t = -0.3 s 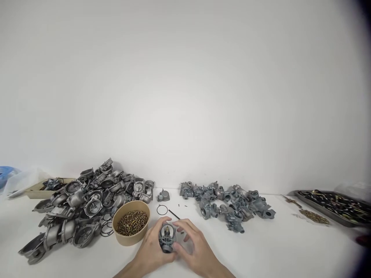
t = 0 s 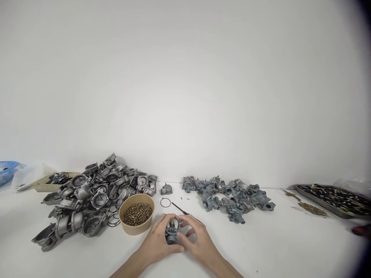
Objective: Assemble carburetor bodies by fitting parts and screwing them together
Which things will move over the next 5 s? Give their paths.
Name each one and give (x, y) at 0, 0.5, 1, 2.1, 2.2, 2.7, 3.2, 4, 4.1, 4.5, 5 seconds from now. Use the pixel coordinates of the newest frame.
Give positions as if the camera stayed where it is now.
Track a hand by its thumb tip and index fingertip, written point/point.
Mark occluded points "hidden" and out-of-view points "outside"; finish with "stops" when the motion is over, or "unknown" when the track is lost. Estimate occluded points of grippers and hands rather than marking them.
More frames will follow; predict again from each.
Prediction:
carburetor body with white float: (172, 231) (170, 232) (171, 232) (169, 231) (170, 231) (170, 236) (168, 235) (168, 235) (168, 235) (171, 235) (173, 239)
silver float bowl cover: hidden hidden hidden hidden hidden (100, 197) (100, 200) (175, 225) (178, 229) (189, 221) (179, 224)
left hand: (179, 249)/(179, 218) (176, 248)/(174, 223) (176, 250)/(172, 227) (175, 249)/(171, 227) (175, 250)/(171, 227) (170, 227)/(165, 207) (106, 201)/(107, 191) (175, 241)/(171, 218) (178, 249)/(175, 225) (176, 249)/(173, 218) (175, 240)/(173, 221)
right hand: (178, 232)/(174, 219) (179, 231)/(176, 228) (177, 233)/(175, 228) (177, 234)/(175, 230) (178, 234)/(175, 229) (176, 232)/(175, 229) (181, 225)/(179, 223) (183, 241)/(181, 215) (182, 243)/(183, 213) (190, 220)/(192, 208) (181, 227)/(177, 210)

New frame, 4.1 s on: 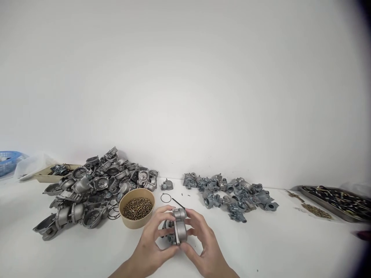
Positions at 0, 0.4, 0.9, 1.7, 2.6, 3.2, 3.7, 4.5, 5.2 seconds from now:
carburetor body with white float: (168, 231) (172, 231) (174, 236) (175, 244) (172, 238) (179, 239) stops
silver float bowl cover: (180, 226) (191, 218) (181, 220) (172, 232) (178, 228) stops
left hand: (179, 246)/(176, 222) (176, 245)/(174, 214) (175, 236)/(173, 217) (174, 240)/(180, 219) (173, 222)/(176, 217) (141, 208)/(144, 202) (140, 202)/(143, 206) (139, 206)/(143, 205) (170, 214)/(171, 213)
right hand: (183, 240)/(184, 210) (192, 217)/(194, 205) (182, 224)/(179, 207) (183, 234)/(170, 225) (185, 235)/(177, 230) (185, 234)/(177, 228) (193, 226)/(183, 221) (194, 223)/(185, 220) (194, 229)/(186, 224)

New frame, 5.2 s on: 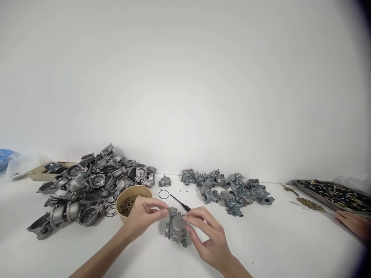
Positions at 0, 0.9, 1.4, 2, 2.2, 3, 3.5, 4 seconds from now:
small brass screw: (169, 209) (172, 233) (171, 234) (173, 234) (174, 234) (174, 230) (172, 230) (170, 232)
left hand: (168, 210)/(169, 209) (171, 231)/(174, 233) (171, 233)/(174, 238) (167, 230)/(175, 234) (168, 229)/(175, 234) (174, 228)/(176, 230) (173, 223)/(171, 227) (172, 237)/(172, 235)
right hand: (192, 225)/(183, 220) (195, 222)/(190, 221) (192, 213)/(189, 214) (190, 214)/(185, 218) stops

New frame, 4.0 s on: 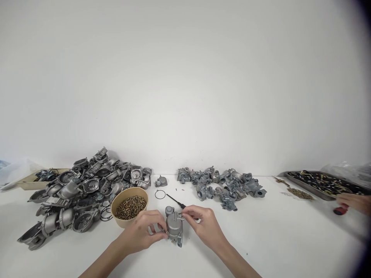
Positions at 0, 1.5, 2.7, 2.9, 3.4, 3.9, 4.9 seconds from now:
carburetor body with white float: (174, 236) (171, 235) (170, 236) (170, 237) (171, 238) (170, 239) (163, 229)
silver float bowl cover: (174, 222) (173, 223) (173, 227) (173, 227) (173, 228) (174, 230) (172, 224)
left hand: (167, 236)/(167, 234) (176, 249)/(169, 214) (175, 244)/(170, 219) (175, 244)/(169, 219) (173, 247)/(172, 217) (175, 253)/(174, 222) (176, 240)/(170, 217)
right hand: (184, 213)/(181, 217) (184, 221)/(182, 226) (183, 229)/(179, 233) (183, 231)/(179, 237) (186, 227)/(176, 220) (186, 229)/(176, 221) (189, 208)/(186, 206)

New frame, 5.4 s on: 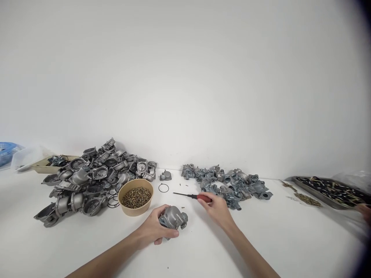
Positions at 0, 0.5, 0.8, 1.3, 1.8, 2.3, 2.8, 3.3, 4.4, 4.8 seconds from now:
red-handled screwdriver: (197, 197) (207, 205) (205, 207) (203, 208) (204, 209) (204, 211) (203, 209) stops
right hand: (199, 198)/(198, 196) (216, 204)/(213, 201) (212, 206)/(209, 204) (210, 207)/(207, 206) (213, 210)/(210, 209) (209, 206)/(206, 200) (207, 204)/(208, 205) (208, 206)/(209, 207) (208, 203)/(208, 201) (209, 203)/(207, 198)

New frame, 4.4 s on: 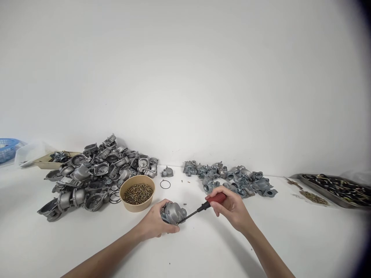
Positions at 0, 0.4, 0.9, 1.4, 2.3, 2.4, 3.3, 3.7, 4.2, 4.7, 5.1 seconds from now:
left hand: (179, 229)/(176, 210) (179, 229)/(175, 207) (178, 228)/(174, 206) (178, 228)/(173, 205) (179, 226)/(174, 206) (178, 226)/(174, 206) (179, 227)/(174, 206) (171, 220)/(170, 202) (172, 223)/(175, 206) stops
right hand: (212, 201)/(211, 199) (213, 201)/(211, 196) (211, 195)/(213, 199) (212, 194)/(209, 190) (213, 192)/(213, 180) (214, 193)/(213, 179) (214, 195)/(209, 189) (209, 205)/(208, 208) (211, 199)/(210, 201) (210, 199)/(208, 200) (208, 201)/(206, 196)

